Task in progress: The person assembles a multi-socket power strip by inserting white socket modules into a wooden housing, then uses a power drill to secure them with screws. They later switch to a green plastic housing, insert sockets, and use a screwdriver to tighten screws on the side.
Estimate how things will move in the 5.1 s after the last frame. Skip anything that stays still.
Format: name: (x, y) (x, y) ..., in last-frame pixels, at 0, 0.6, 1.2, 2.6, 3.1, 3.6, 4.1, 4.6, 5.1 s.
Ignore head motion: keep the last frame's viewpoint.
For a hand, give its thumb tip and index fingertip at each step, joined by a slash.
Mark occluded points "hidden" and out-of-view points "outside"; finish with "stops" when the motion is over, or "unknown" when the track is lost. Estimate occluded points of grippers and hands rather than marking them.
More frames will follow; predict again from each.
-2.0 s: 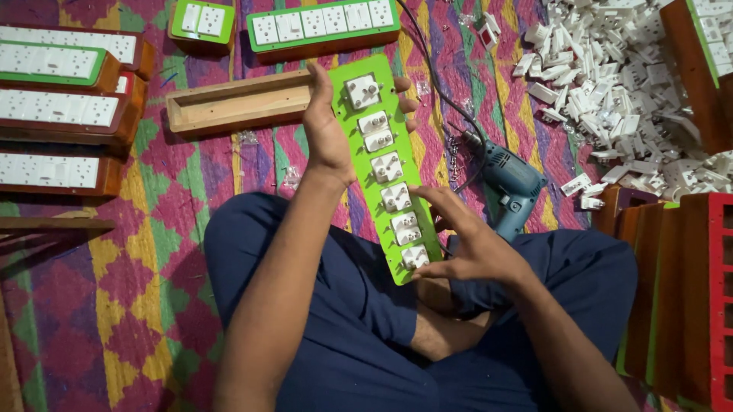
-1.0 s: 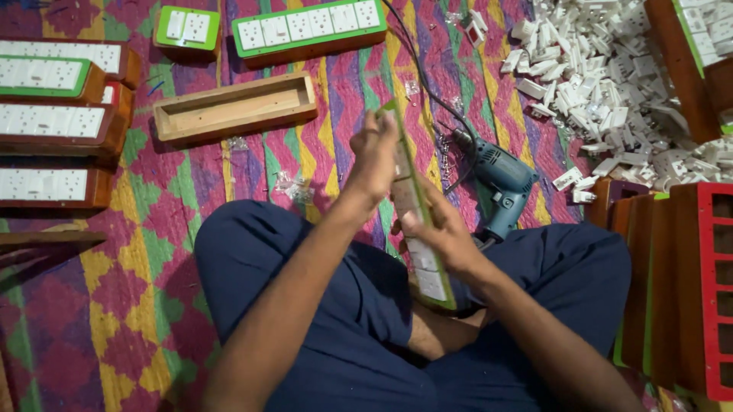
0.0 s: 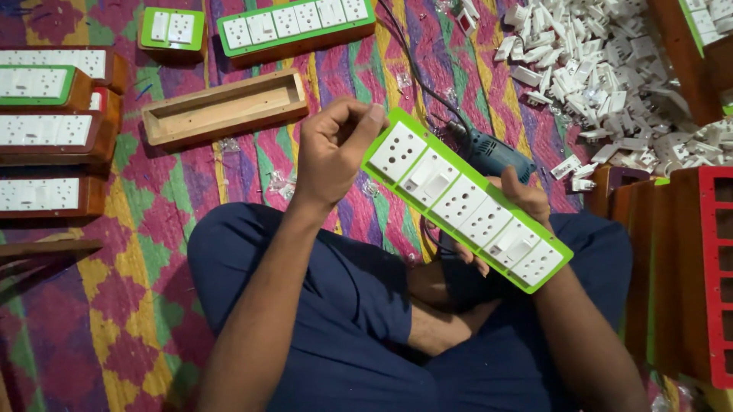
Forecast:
green faceplate with white sockets and switches: (466, 204) (462, 218) (467, 195) (463, 153) stops
left hand: (376, 111)/(385, 122) (383, 111)/(388, 127) (373, 100)/(367, 142) (351, 100)/(352, 134) stops
right hand: (517, 171)/(449, 202) (509, 176)/(439, 204) (589, 133)/(464, 165) (658, 126)/(528, 122) (652, 127)/(525, 125) (644, 129)/(517, 126) (639, 131)/(514, 127) (636, 128)/(513, 126) (636, 123)/(512, 126)

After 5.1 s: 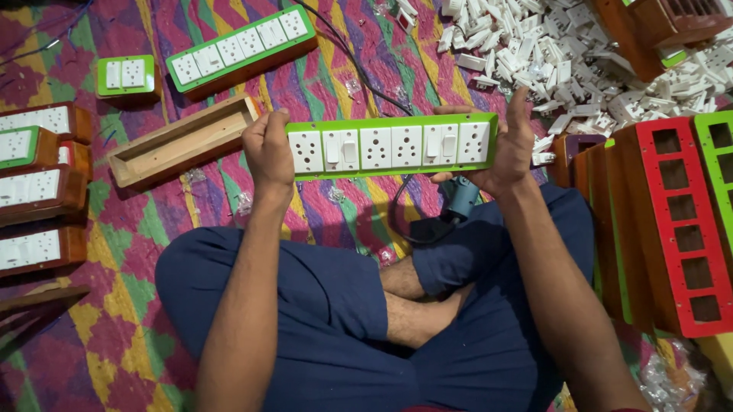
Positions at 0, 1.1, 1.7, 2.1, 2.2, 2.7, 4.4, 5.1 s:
green faceplate with white sockets and switches: (388, 147) (390, 147) (390, 148) (393, 154) (394, 150) (334, 152) (319, 197) (334, 187)
left hand: (281, 111)/(288, 142) (283, 113)/(291, 144) (286, 112)/(298, 125) (284, 114)/(307, 132) (278, 114)/(308, 128) (194, 152)/(240, 115) (269, 147)/(316, 133) (275, 125)/(327, 125)
right hand: (531, 91)/(433, 112) (527, 96)/(436, 116) (526, 97)/(435, 117) (513, 99)/(440, 119) (506, 99)/(444, 116) (432, 137)/(394, 153) (577, 399)/(594, 388) (511, 220)/(522, 213)

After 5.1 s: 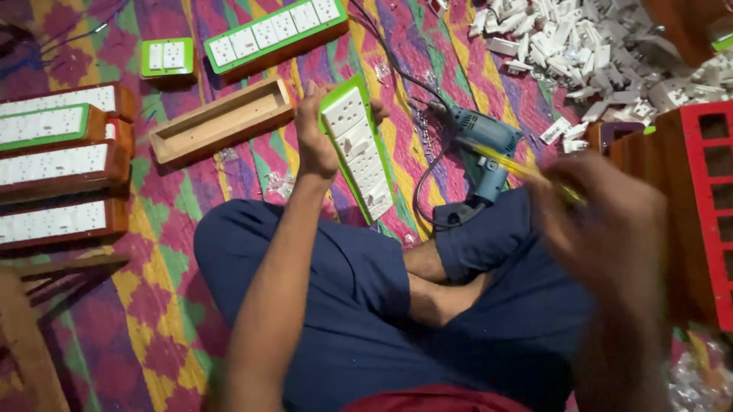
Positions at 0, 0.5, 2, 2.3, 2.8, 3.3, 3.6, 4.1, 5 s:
green faceplate with white sockets and switches: (360, 154) (386, 166) (400, 170) stops
yellow screwdriver: (525, 172) (441, 141) (453, 143) (456, 143) (449, 141) (450, 143) (454, 143) (452, 144) (449, 150)
left hand: (305, 88)/(355, 92) (350, 91)/(398, 109) (381, 99)/(412, 123) (379, 98)/(411, 126) (382, 102)/(418, 133) (382, 101)/(429, 126) (384, 98)/(423, 124) (381, 99)/(430, 128) (380, 96)/(423, 118)
right hand: (543, 185)/(556, 177) (455, 139)/(459, 145) (456, 139)/(457, 134) (443, 163)/(462, 120) (446, 148)/(448, 130) (451, 151)/(453, 140) (451, 144)/(454, 129) (451, 146)/(456, 137) (445, 151)/(458, 126)

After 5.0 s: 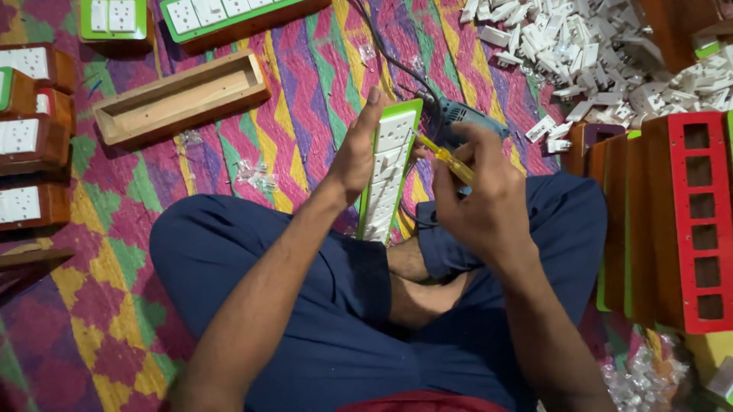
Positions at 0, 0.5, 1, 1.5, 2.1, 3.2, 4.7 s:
yellow screwdriver: (447, 159) (448, 159) (445, 160) (455, 160) (449, 155) (448, 157) (450, 144)
left hand: (372, 92)/(415, 118) (372, 92)/(414, 120) (372, 93)/(415, 118) (374, 92)/(421, 118) (374, 93)/(417, 122) (375, 98)/(423, 123) (400, 126)/(417, 143)
right hand: (443, 160)/(459, 133) (440, 166)/(448, 153) (441, 154)/(443, 142) (449, 163)/(450, 150) (451, 160)/(456, 154) (448, 159)/(450, 149) (430, 155)/(430, 146)

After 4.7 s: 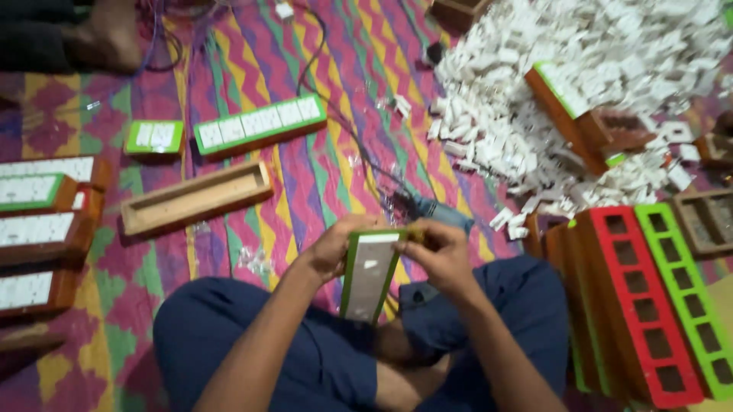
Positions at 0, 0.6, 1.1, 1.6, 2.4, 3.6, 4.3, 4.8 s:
green faceplate with white sockets and switches: (370, 274) (369, 286) (365, 302) (345, 337) (342, 335) (362, 257) (368, 258) (373, 261)
yellow screwdriver: (417, 236) (417, 255) (416, 288) (392, 323) (390, 324) (387, 252) (398, 254) (410, 255)
left hand: (376, 222)/(391, 235) (381, 244)/(391, 252) (385, 268)/(389, 278) (367, 318)/(370, 323) (366, 312)/(355, 320) (339, 205)/(346, 205) (355, 213)/(353, 213) (368, 219)/(362, 216)
right hand: (401, 245)/(401, 238) (402, 267)/(406, 264) (404, 292)/(402, 285) (376, 322)/(375, 310) (385, 319)/(375, 308) (387, 258)/(391, 246) (400, 252)/(398, 248) (412, 252)/(411, 249)

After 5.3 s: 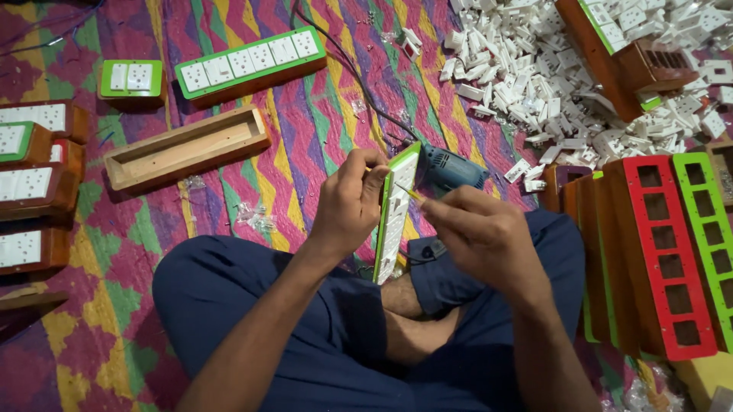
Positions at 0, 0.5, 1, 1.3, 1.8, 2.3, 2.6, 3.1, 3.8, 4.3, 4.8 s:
yellow screwdriver: (429, 205) (435, 204) (444, 214) (441, 214) (440, 211) (440, 208) (438, 211) (450, 212) (446, 209) (444, 205) (440, 205)
left hand: (387, 167)/(380, 164) (386, 168)/(379, 167) (386, 169)/(385, 168) (389, 172)/(386, 170) (394, 177)/(392, 174) (393, 167)/(397, 167) (395, 170)/(394, 169) stops
right hand: (429, 215)/(420, 205) (436, 206)/(435, 198) (434, 215)/(440, 207) (434, 223)/(435, 209) (431, 217)/(439, 212) (442, 215)/(439, 204) (435, 219)/(435, 209) (448, 219)/(449, 204) (456, 223)/(445, 213) (446, 214)/(446, 210) (443, 215)/(440, 208)

